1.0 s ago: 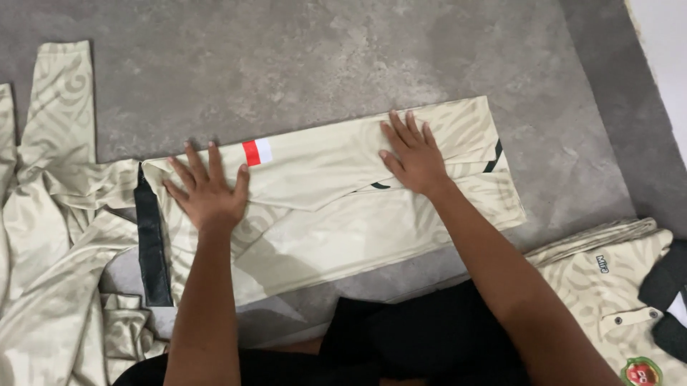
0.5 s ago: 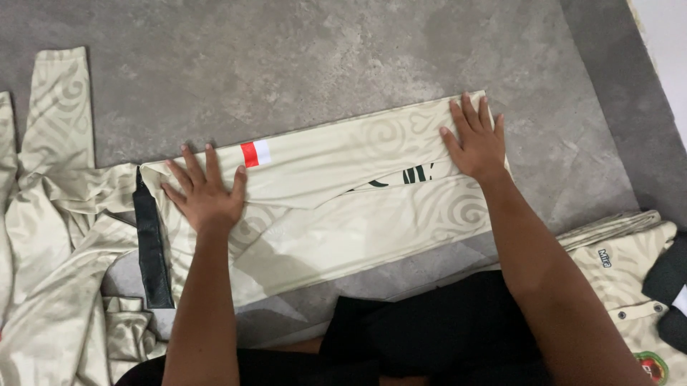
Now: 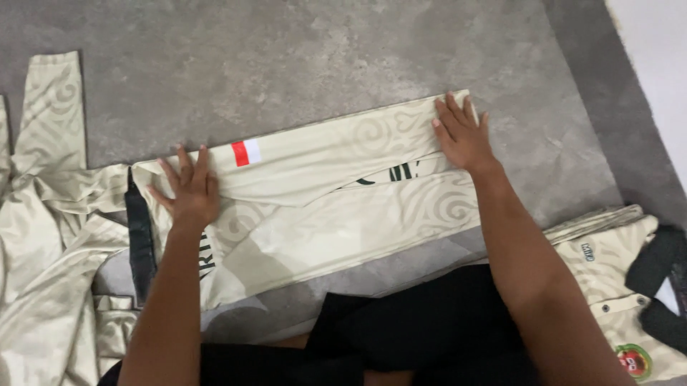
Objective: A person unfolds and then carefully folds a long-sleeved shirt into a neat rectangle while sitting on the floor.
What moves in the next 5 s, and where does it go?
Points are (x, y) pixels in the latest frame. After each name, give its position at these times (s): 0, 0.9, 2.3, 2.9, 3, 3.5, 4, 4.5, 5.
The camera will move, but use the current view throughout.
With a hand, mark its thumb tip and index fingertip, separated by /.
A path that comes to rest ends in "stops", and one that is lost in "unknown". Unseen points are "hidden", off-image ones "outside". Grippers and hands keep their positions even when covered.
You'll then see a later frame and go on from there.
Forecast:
cream long-sleeved shirt with dark collar: (317, 199) (308, 194) (290, 195) (284, 201) (283, 199) (294, 203) stops
left hand: (210, 177)/(201, 150) (441, 138)/(469, 128) (387, 126)/(396, 123) (353, 133)/(364, 129) (349, 134)/(361, 131) (413, 148)/(400, 127) (424, 139)/(410, 111) stops
right hand: (435, 122)/(439, 103) (468, 183)/(481, 180) (398, 196)/(403, 190) (381, 206)/(384, 198) (381, 208)/(383, 199) (434, 158)/(436, 146) (407, 181)/(414, 183) (419, 195)/(418, 207) (424, 169)/(414, 183)

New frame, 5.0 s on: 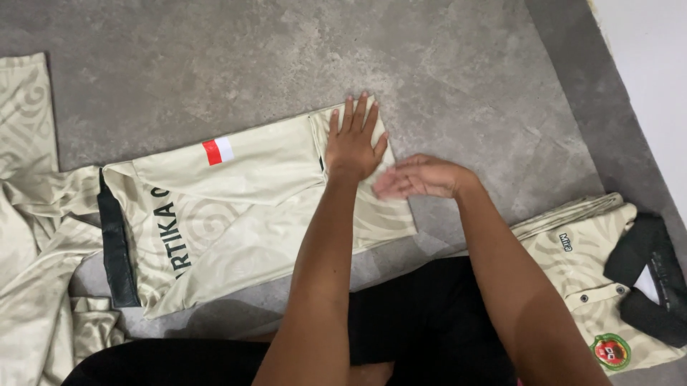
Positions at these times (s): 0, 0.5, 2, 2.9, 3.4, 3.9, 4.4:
left hand: (387, 133)/(374, 105) (386, 132)/(375, 104) (350, 219)/(332, 200) (359, 253)/(360, 249) (362, 253)/(359, 254) (384, 261)/(389, 239) (397, 265)/(403, 241)
right hand: (387, 167)/(379, 181) (402, 170)/(398, 181) (381, 200)/(390, 152) (412, 201)/(425, 190) (409, 203)/(419, 199) (400, 167)/(414, 146) (387, 172)/(386, 136)

